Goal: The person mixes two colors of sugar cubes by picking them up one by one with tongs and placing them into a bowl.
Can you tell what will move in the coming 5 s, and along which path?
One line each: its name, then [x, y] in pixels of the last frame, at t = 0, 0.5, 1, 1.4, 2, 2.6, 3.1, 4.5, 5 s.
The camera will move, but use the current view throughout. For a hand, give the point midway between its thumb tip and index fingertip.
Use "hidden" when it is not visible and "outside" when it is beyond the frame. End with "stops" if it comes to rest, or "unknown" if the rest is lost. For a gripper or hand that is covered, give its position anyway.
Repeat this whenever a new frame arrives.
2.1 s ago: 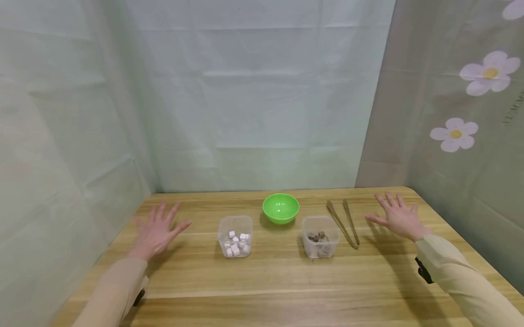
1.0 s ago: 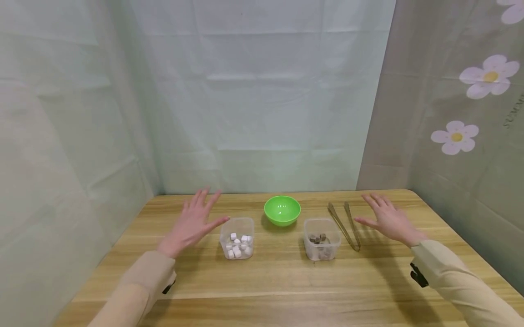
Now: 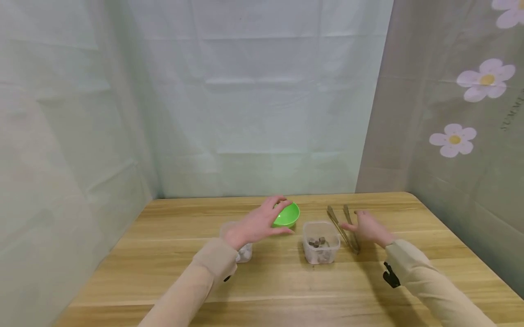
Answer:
metal tongs: [344, 228] [344, 228] [344, 227] [344, 226] [349, 212] [344, 199] [343, 206] [333, 229] [332, 229]
left hand: [284, 218] [298, 230] [304, 232] [306, 235] stops
right hand: [340, 219] [336, 228] [339, 224] [336, 235] [346, 218] [343, 209] [344, 212] [335, 227] [333, 228]

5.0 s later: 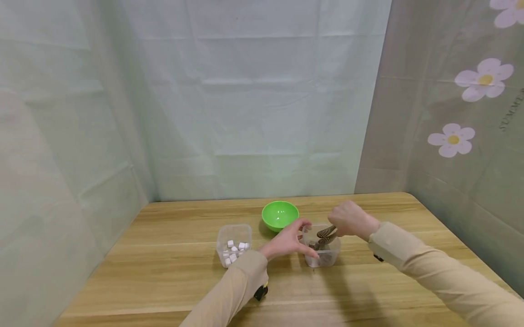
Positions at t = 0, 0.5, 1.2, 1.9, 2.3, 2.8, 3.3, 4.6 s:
metal tongs: [332, 232] [332, 231] [339, 228] [347, 223] [344, 212] [334, 204] [319, 207] [340, 207]
brown sugar cube: [322, 242] [321, 239] [319, 237] [325, 229] [321, 216] [311, 208] [298, 213] [281, 226]
right hand: [333, 230] [335, 227] [345, 232] [358, 228] [354, 218] [340, 209] [322, 211] [346, 215]

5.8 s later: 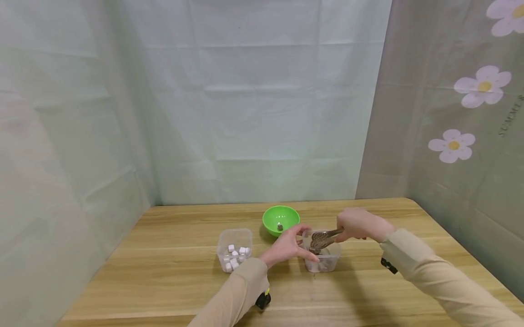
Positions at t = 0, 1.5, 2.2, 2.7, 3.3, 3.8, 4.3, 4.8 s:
metal tongs: [330, 237] [330, 233] [339, 230] [344, 220] [339, 209] [323, 205] [314, 207] [317, 204]
brown sugar cube: [315, 252] [313, 242] [316, 237] [320, 225] [316, 213] [300, 208] [294, 213] [274, 228]
right hand: [333, 242] [335, 239] [347, 236] [353, 230] [342, 219] [327, 212] [315, 214] [320, 211]

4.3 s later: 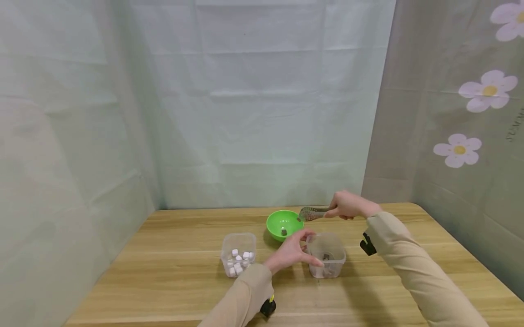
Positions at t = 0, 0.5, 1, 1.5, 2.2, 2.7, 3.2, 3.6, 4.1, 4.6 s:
metal tongs: [319, 213] [323, 210] [338, 212] [340, 230] [334, 249] [330, 250] [332, 253] [338, 244] [345, 242] [348, 229]
brown sugar cube: [299, 219] [279, 234] stops
brown sugar cube: hidden hidden hidden hidden hidden hidden hidden [319, 253] [324, 248] [326, 234]
right hand: [320, 220] [326, 217] [344, 218] [347, 235] [339, 252] [333, 253] [336, 254] [345, 250] [354, 246] [358, 236]

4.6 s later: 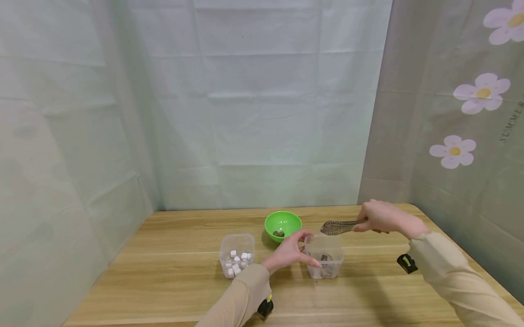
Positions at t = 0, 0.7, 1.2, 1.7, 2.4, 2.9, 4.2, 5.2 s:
metal tongs: [344, 225] [329, 213] [317, 213] [320, 207] [340, 215] [340, 232] [337, 250] [339, 245]
brown sugar cube: [323, 231] [308, 218] [298, 220] [287, 235] stops
right hand: [353, 232] [333, 218] [320, 216] [322, 214] [345, 223] [345, 237] [337, 251] [344, 247]

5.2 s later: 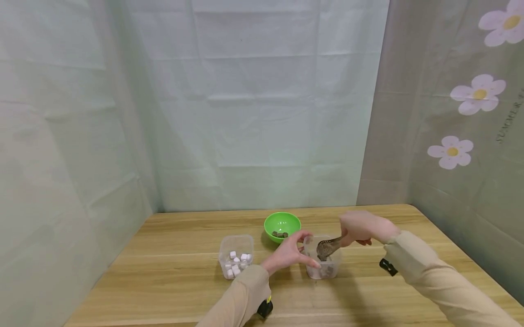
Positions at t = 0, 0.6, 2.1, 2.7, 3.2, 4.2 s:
metal tongs: [335, 244] [340, 240] [347, 220] [332, 210] [318, 211] [323, 211]
brown sugar cube: [323, 258] [320, 250] [325, 225] [311, 214] [299, 218] [284, 230]
right hand: [339, 246] [346, 246] [350, 229] [335, 218] [321, 218] [326, 219]

